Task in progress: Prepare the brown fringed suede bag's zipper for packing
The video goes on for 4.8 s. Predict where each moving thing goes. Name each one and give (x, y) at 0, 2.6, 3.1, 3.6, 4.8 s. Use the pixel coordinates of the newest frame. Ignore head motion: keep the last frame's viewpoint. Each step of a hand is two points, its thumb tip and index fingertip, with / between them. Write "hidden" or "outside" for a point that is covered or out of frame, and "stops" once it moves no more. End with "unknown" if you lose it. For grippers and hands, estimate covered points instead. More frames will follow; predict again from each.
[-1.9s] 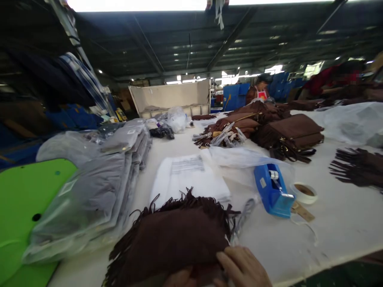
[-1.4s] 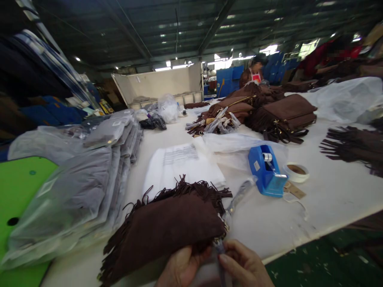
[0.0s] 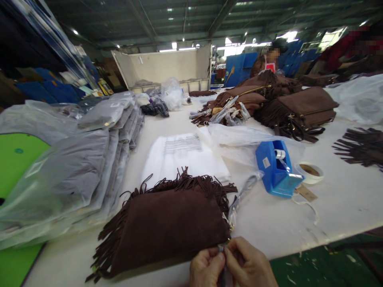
brown fringed suede bag: (169, 226) (169, 216) (169, 216) (169, 216) (163, 225)
piece of clear tape: hidden hidden (302, 184) (269, 221) (212, 260)
right hand: (225, 249)/(228, 260) (298, 164)/(296, 175) (299, 182)/(292, 185) (268, 223)/(272, 230) (217, 254)/(225, 265)

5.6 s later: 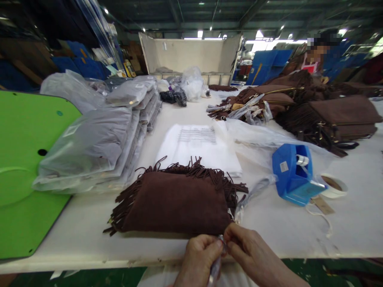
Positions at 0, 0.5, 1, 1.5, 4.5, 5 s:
brown fringed suede bag: (178, 203) (175, 203) (176, 203) (176, 204) (204, 210) (213, 207)
left hand: (225, 240)/(224, 252) (224, 241)/(226, 244) (222, 240)/(228, 243) (221, 240)/(225, 242) (189, 191)/(189, 200) (160, 179)/(158, 125)
right hand: (229, 243)/(226, 247) (230, 237)/(226, 234) (226, 233)/(226, 231) (226, 234)/(228, 229) (240, 193)/(238, 191) unknown

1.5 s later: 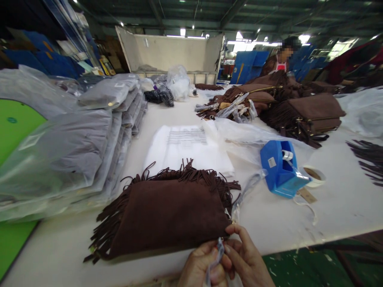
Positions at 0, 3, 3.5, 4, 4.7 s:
brown fringed suede bag: (169, 215) (201, 218) (210, 214) (218, 210) (217, 207)
left hand: (220, 248)/(224, 248) (183, 207)/(184, 219) (148, 193)/(142, 131) (143, 200)/(146, 193) (168, 203)/(170, 192)
right hand: (225, 240)/(225, 232) (238, 201)/(236, 198) unknown

